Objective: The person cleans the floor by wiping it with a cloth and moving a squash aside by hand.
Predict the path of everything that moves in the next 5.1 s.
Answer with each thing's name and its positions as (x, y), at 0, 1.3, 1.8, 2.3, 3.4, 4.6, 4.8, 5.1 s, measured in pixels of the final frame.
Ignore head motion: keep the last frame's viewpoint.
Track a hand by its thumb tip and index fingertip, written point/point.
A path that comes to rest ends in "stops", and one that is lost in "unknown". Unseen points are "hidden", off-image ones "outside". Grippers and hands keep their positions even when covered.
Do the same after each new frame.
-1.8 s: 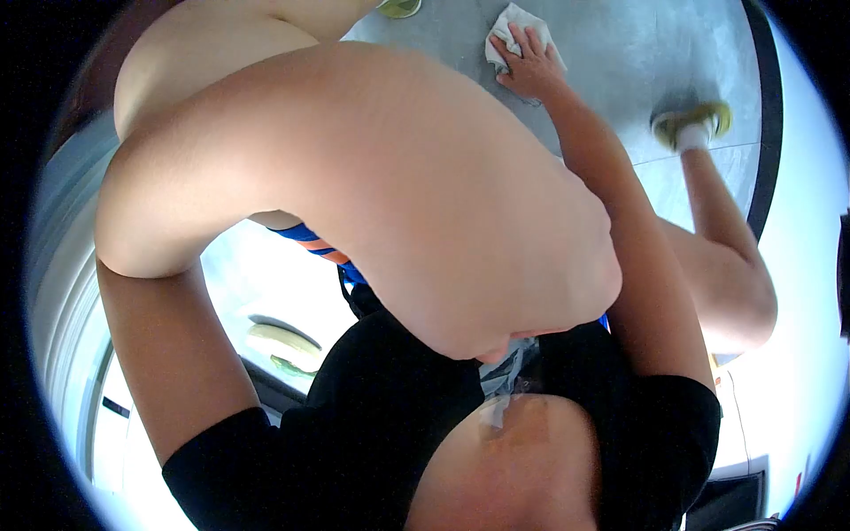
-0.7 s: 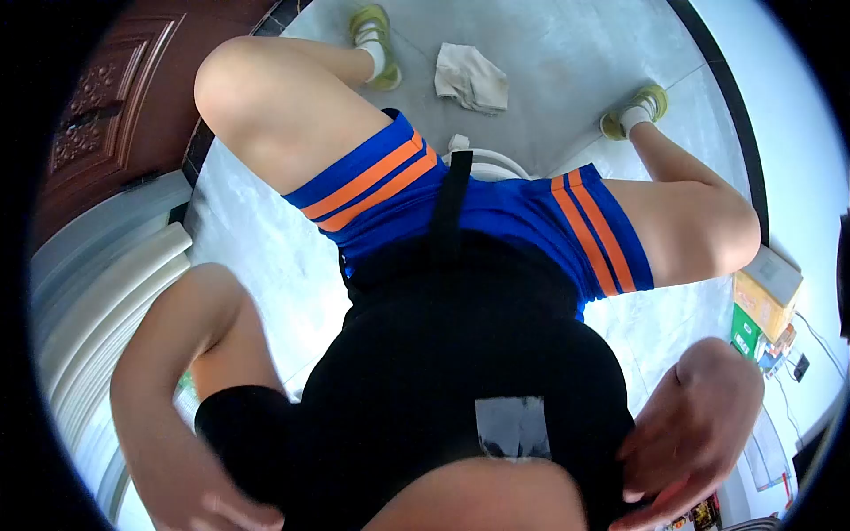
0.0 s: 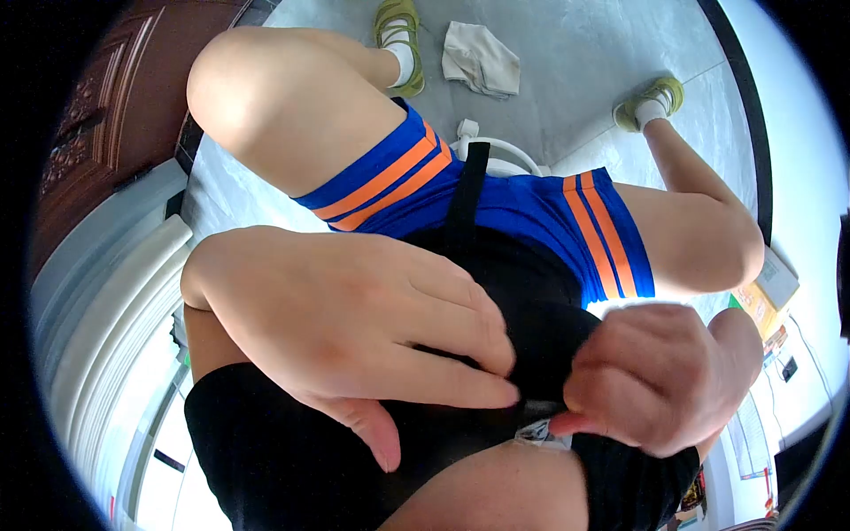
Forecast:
white cleaning cloth: (479, 60) (479, 60) (479, 60) (479, 60) (479, 60) (484, 15) outside outside
left hand: (392, 466)/(497, 390) (457, 501)/(476, 480) (485, 489)/(523, 475) (442, 505)/(474, 463) (540, 498)/(675, 408) outside outside outside
right hand: (542, 435)/(584, 398) (564, 464)/(574, 424) (513, 453)/(525, 418) (552, 467)/(510, 410) (697, 51)/(645, 33) (467, 37)/(457, 10) outside outside

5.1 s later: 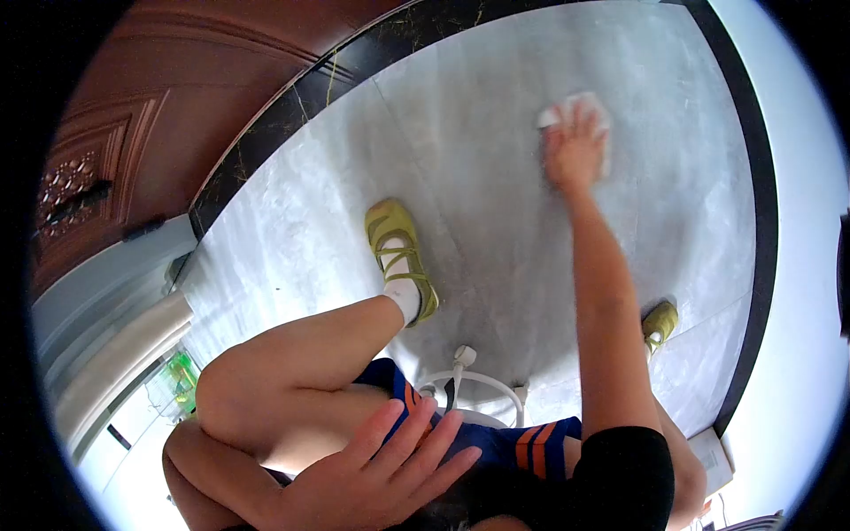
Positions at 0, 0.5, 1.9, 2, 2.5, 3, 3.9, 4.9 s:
white cleaning cloth: (578, 130) (500, 229) (603, 282) (567, 296) (674, 302) (526, 314) (518, 336) (455, 356)
left hand: (418, 482)/(466, 442) (448, 469)/(483, 437) (490, 460)/(529, 436) (491, 460)/(527, 437) (489, 473)/(520, 446) (487, 506)/(512, 482) (429, 481)/(460, 470) (410, 457)/(425, 450)
right hand: (552, 129)/(559, 105) (478, 259)/(467, 233) (572, 288)/(592, 268) (534, 313)/(550, 288) (664, 292)/(681, 287) (501, 332)/(501, 309) (490, 341)/(503, 327) (435, 372)/(431, 359)

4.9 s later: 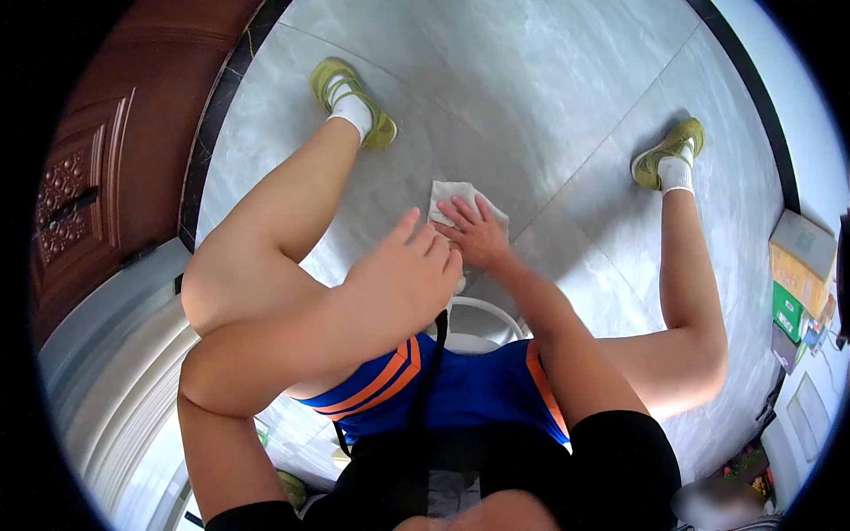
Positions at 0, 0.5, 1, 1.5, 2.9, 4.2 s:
white cleaning cloth: (465, 211) (519, 211) (526, 207) (533, 203) (520, 115) (439, 92)
left hand: (430, 285)/(444, 255) (396, 302)/(395, 274) unknown
right hand: (451, 240)/(435, 218) (492, 212)/(502, 185) unknown

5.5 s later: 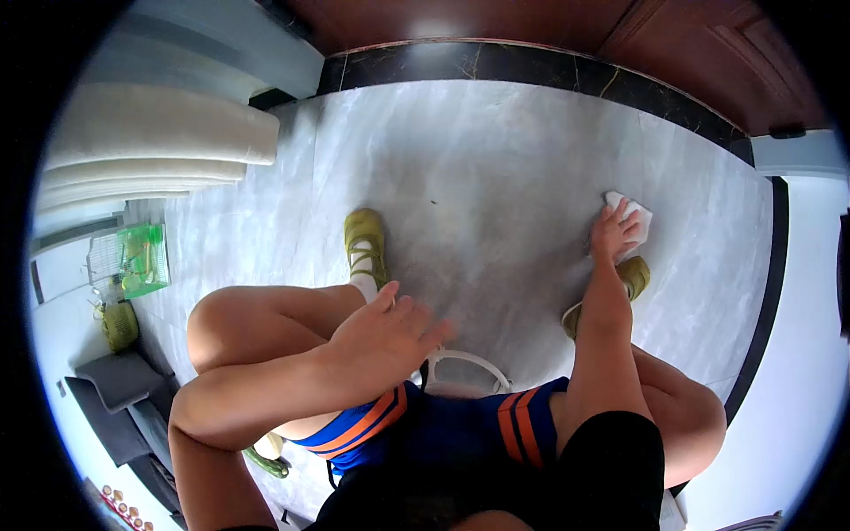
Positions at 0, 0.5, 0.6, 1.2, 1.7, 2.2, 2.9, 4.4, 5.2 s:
white cleaning cloth: (627, 220) (502, 190) (513, 191) (513, 155) (513, 128) (620, 150) (468, 80) (331, 113) (527, 91)
left hand: (410, 360)/(442, 318) (407, 294)/(429, 249) (395, 271)/(415, 228) (388, 276)/(412, 223) (404, 268)/(431, 216) (426, 229)/(455, 171) (409, 242)/(435, 186) (295, 234)/(324, 190) (316, 320)/(343, 273)
right hand: (602, 207)/(622, 197) (482, 216)/(476, 186) (496, 217)/(489, 188) unknown

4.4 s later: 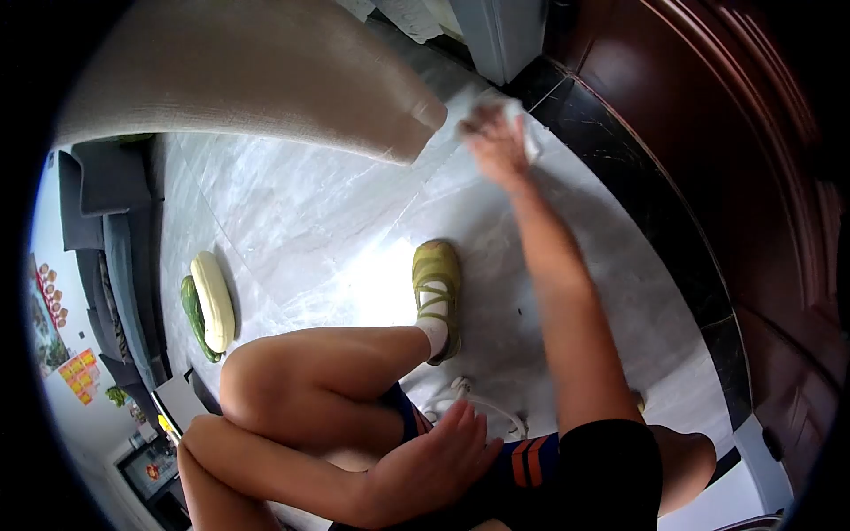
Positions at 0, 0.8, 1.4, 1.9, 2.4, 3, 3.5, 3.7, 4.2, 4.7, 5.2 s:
white cleaning cloth: (503, 130) (665, 282) (590, 253) (435, 223) (628, 264) (543, 304) (551, 300) (604, 281) (477, 217) (496, 256) (610, 338)
left hand: (445, 461)/(492, 439) (423, 503)/(459, 484) (435, 483)/(460, 463) (428, 474)/(447, 454) (438, 460)/(459, 441) (419, 464)/(440, 447) (419, 470)/(441, 454) (415, 485)/(441, 472) (407, 488)/(433, 469) (410, 483)/(434, 465) (402, 480)/(422, 468)
right hand: (473, 144)/(468, 128) (644, 274)/(661, 259) (565, 248)/(578, 229) (418, 240)/(411, 217) (605, 258)/(619, 245) (519, 309)/(535, 288) (526, 300)/(537, 279) (579, 271)/(598, 255) (452, 232)/(454, 209) (475, 279)/(469, 259) (586, 332)/(599, 317)

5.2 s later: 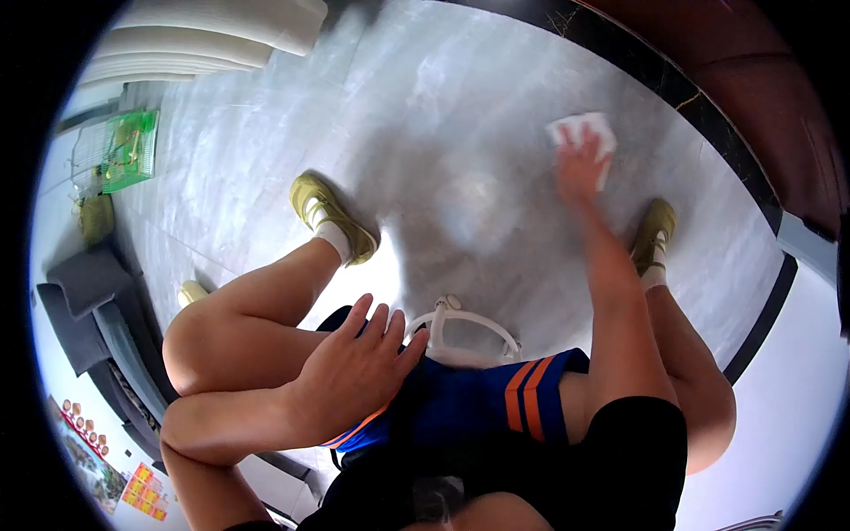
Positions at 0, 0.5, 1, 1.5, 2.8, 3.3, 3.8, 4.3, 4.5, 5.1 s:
white cleaning cloth: (584, 143) (455, 214) (607, 205) (489, 281) (590, 292) (605, 308) (435, 292) (583, 314) (535, 338) (489, 299)
left hand: (396, 359)/(417, 331) (407, 372)/(434, 343) (411, 405)/(429, 384) (420, 409)/(448, 384) (375, 413)/(403, 388) (380, 415)/(403, 398) (384, 427)/(404, 412) (370, 422)/(397, 406) (372, 420)/(398, 406) (362, 398)/(376, 370)
right hand: (557, 151)/(559, 128) (454, 239)/(437, 224) (585, 206)/(593, 186) (482, 305)/(466, 291) (568, 284)/(587, 273) (598, 289)/(617, 284) (415, 305)/(412, 287) (565, 300)/(584, 292) (531, 317)/(551, 323) (461, 302)/(476, 282)

